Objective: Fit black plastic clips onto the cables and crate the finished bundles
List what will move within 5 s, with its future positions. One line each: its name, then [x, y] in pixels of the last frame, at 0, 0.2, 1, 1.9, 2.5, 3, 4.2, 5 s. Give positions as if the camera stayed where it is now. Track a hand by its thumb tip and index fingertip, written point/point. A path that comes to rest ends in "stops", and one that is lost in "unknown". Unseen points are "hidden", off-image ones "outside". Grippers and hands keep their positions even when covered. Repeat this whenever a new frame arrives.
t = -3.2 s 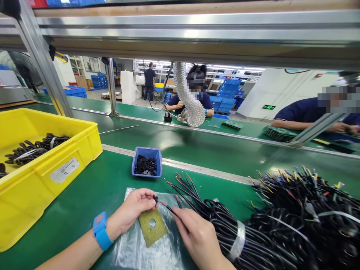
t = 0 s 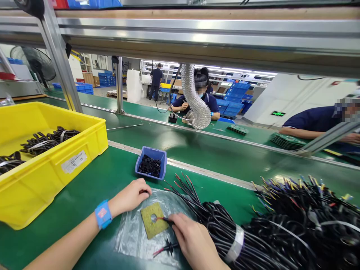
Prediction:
black plastic clip: [143, 192] [144, 194] [157, 194] [164, 210] [167, 222] [170, 223] [164, 231] [164, 231]
left hand: [148, 192]/[153, 194] [145, 198]/[152, 196] [159, 193]/[159, 194] [163, 215]/[165, 212] [167, 230]/[164, 224] [171, 232]/[169, 222] [158, 171]/[161, 171] [154, 171]/[157, 174]
right hand: [178, 224]/[167, 221] [175, 223]/[170, 227] [177, 214]/[170, 216] [173, 219]/[169, 221] [171, 222]/[178, 240] [176, 225]/[171, 233] [188, 209]/[181, 214] [178, 224]/[173, 228]

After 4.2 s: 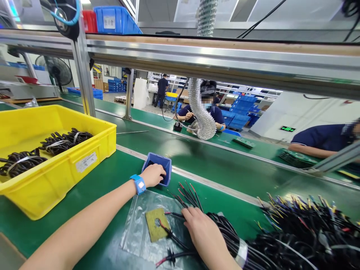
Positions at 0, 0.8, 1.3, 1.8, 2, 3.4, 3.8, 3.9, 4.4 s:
taped bundle of black cables: [232, 244] [228, 252] [228, 251] [228, 247] [228, 247] hidden hidden [213, 228] [227, 245]
black plastic clip: hidden hidden [148, 202] [163, 204] [163, 203] [175, 222] stops
left hand: [163, 177]/[166, 178] [160, 177]/[162, 180] [150, 204]/[153, 204] [165, 206]/[163, 202] [166, 207]/[162, 203] [178, 229]/[177, 224] [178, 228]/[175, 219] [179, 231]/[176, 222] [175, 232]/[173, 216]
right hand: [192, 218]/[185, 222] [181, 232]/[176, 236] [181, 230]/[176, 234] [181, 220]/[175, 221] [180, 222]/[175, 226] unknown

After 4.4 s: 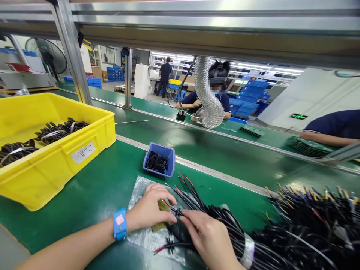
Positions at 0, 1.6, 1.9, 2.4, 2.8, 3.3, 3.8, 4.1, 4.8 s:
taped bundle of black cables: [236, 240] [228, 245] [231, 244] [237, 246] stops
black plastic clip: hidden hidden hidden [148, 191] [153, 196] [151, 192] [162, 193] [161, 192] [173, 214]
right hand: [186, 214]/[180, 215] [179, 206]/[177, 207] [180, 227]/[176, 212] [182, 220]/[176, 225] [183, 219]/[178, 226] [180, 216]/[173, 216] [182, 210]/[171, 202] [182, 208]/[172, 203] [179, 216]/[178, 228]

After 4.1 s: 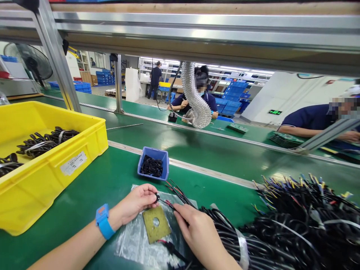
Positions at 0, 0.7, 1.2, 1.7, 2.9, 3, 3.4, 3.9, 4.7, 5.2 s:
taped bundle of black cables: [232, 241] [232, 241] [231, 243] [232, 245] [230, 242] [232, 243] [222, 233] [212, 223] [225, 240] [220, 244]
black plastic clip: [157, 197] [170, 218] [170, 218] [173, 222] hidden hidden hidden hidden hidden hidden
black plastic clip: hidden hidden hidden hidden hidden hidden hidden hidden [152, 182] [145, 192]
left hand: [160, 198]/[156, 194] [169, 224]/[170, 220] [171, 227]/[173, 208] [176, 233]/[176, 209] [143, 187]/[152, 182] [144, 175]/[154, 173] [164, 168]/[162, 166] [163, 172]/[162, 170] [152, 185]/[156, 184] [145, 194]/[151, 193]
right hand: [178, 211]/[168, 206] [176, 219]/[176, 232] [180, 223]/[179, 230] [181, 223]/[180, 233] [195, 250]/[183, 262] [191, 233]/[180, 238] unknown

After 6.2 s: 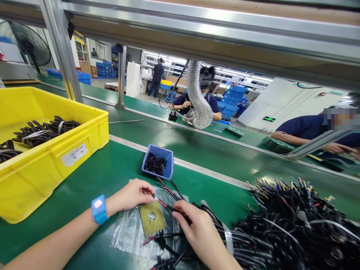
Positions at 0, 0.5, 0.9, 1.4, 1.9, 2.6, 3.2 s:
black plastic clip: [153, 196] [159, 195] [166, 208] [170, 213] [173, 215] [173, 222] hidden
left hand: [153, 200]/[154, 198] [162, 200]/[159, 193] [164, 214]/[166, 209] [169, 219]/[172, 215] [172, 221]/[173, 215] [145, 192]/[157, 188] [158, 164]/[160, 167]
right hand: [176, 210]/[172, 212] [178, 210]/[171, 212] [176, 214]/[171, 219] [177, 217]/[176, 228] [179, 217]/[175, 223] [184, 220]/[174, 224] [179, 214]/[172, 216]

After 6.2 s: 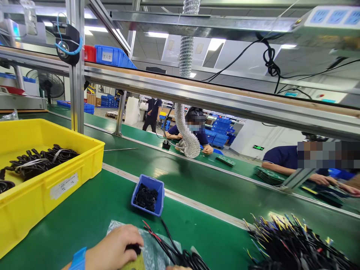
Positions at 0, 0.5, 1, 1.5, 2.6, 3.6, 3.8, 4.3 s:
black plastic clip: [134, 248] [134, 259] [139, 243] [139, 234] [143, 234] [154, 260] [156, 265] [156, 269]
left hand: [133, 254]/[143, 255] [133, 269]/[145, 269] [137, 253]/[145, 245] [141, 242]/[144, 230] [145, 239]/[145, 233] [151, 269]/[153, 262] outside/[154, 267] outside/[156, 269]

